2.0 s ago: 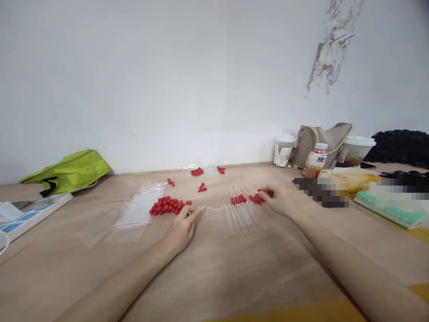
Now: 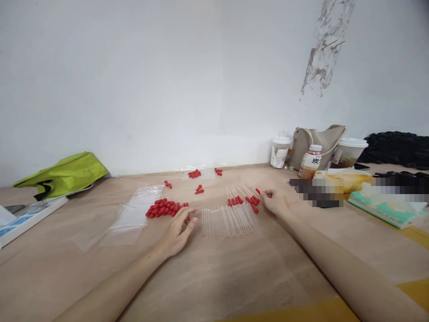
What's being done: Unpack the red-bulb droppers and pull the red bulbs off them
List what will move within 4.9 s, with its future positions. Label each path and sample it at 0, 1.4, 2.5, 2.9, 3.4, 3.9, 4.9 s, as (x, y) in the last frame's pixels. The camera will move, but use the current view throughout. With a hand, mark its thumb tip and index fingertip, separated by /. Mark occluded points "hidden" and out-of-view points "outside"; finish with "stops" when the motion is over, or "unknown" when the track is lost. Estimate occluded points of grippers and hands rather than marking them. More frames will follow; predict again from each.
red rubber bulb: (258, 191) (218, 227) (261, 203) hidden hidden hidden hidden
clear dropper tube: hidden (209, 227) (200, 218) (200, 221) hidden hidden hidden
red rubber bulb: hidden hidden hidden hidden (256, 200) (256, 200) (222, 220)
left hand: (195, 220)/(199, 211) (208, 226)/(210, 228) (196, 222)/(201, 219) (205, 229)/(206, 223) (200, 221)/(204, 219) (200, 220)/(203, 220) (204, 226)/(209, 218)
right hand: (261, 194)/(260, 196) (228, 226)/(223, 228) (263, 206)/(265, 204) (255, 205)/(259, 204) (259, 196)/(260, 199) (255, 196)/(258, 204) (227, 220)/(223, 219)

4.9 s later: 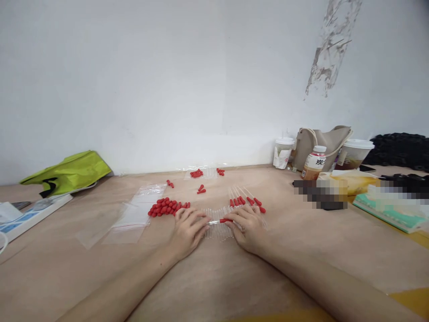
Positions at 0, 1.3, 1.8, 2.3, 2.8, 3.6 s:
red rubber bulb: (225, 220) (262, 196) hidden hidden hidden hidden
clear dropper tube: (213, 223) (195, 211) (199, 220) hidden hidden hidden
red rubber bulb: hidden hidden hidden (260, 203) (227, 218) (229, 224)
clear dropper tube: hidden hidden hidden (251, 192) (214, 218) (208, 225)
left hand: (206, 226)/(211, 218) (190, 218)/(199, 213) (198, 220)/(204, 217) (191, 218)/(196, 211) (201, 223)/(207, 212) (198, 227)/(203, 227)
right hand: (229, 220)/(225, 220) (263, 199)/(267, 198) (256, 200)/(262, 204) (256, 194)/(261, 202) (228, 218)/(226, 217) (233, 222)/(231, 224)

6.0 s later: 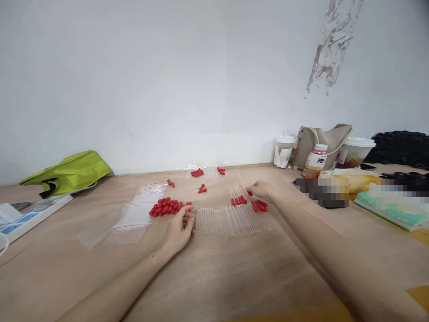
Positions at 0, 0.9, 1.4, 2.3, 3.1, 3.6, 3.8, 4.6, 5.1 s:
red rubber bulb: hidden (226, 229) (224, 232) (264, 194) hidden hidden hidden hidden hidden
clear dropper tube: hidden (215, 229) (214, 232) (196, 218) hidden hidden hidden hidden hidden
red rubber bulb: hidden hidden hidden (243, 199) (243, 199) (243, 199) (243, 199) (221, 232) (224, 236)
clear dropper tube: hidden hidden hidden hidden hidden (237, 190) (237, 190) (215, 233) (215, 236)
left hand: (194, 217)/(195, 209) (210, 230)/(213, 230) (209, 232)/(213, 233) (195, 222)/(198, 217) (193, 215)/(195, 218) (194, 216)/(196, 219) (194, 217)/(196, 219) (213, 237)/(219, 230) (207, 234)/(210, 235)

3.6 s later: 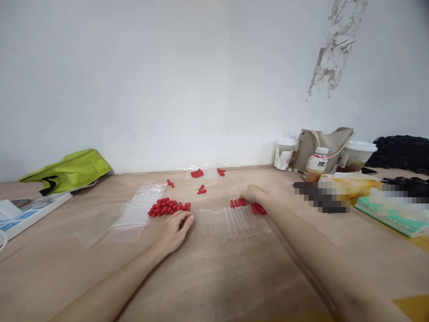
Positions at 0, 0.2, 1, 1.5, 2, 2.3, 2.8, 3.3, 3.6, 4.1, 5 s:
red rubber bulb: (243, 200) (243, 201) (219, 234) (222, 238) (269, 188) (264, 195) (254, 200) stops
clear dropper tube: (236, 191) (236, 192) (214, 234) (213, 237) (192, 210) (192, 213) (194, 222) (194, 222) hidden hidden hidden
red-bulb dropper: hidden hidden hidden hidden (241, 200) (241, 200) (241, 200) (241, 200) (242, 199) (238, 182) (210, 222)
left hand: (192, 217)/(194, 220) (193, 218)/(195, 220) (211, 238)/(217, 232) (206, 235)/(208, 236) (185, 217)/(194, 209) (188, 218)/(194, 215) (196, 219)/(198, 220) (191, 214)/(194, 216) (190, 214)/(193, 217) (190, 215)/(193, 211) (214, 222)/(214, 229)
right hand: (243, 199)/(247, 200) (244, 200)/(246, 200) (226, 235)/(221, 233) (228, 235)/(228, 237) (269, 191)/(267, 187) (266, 195)/(269, 196) (256, 196)/(257, 200) (263, 190)/(260, 194) (246, 196)/(249, 197) (241, 192)/(241, 194) (226, 236)/(217, 232)

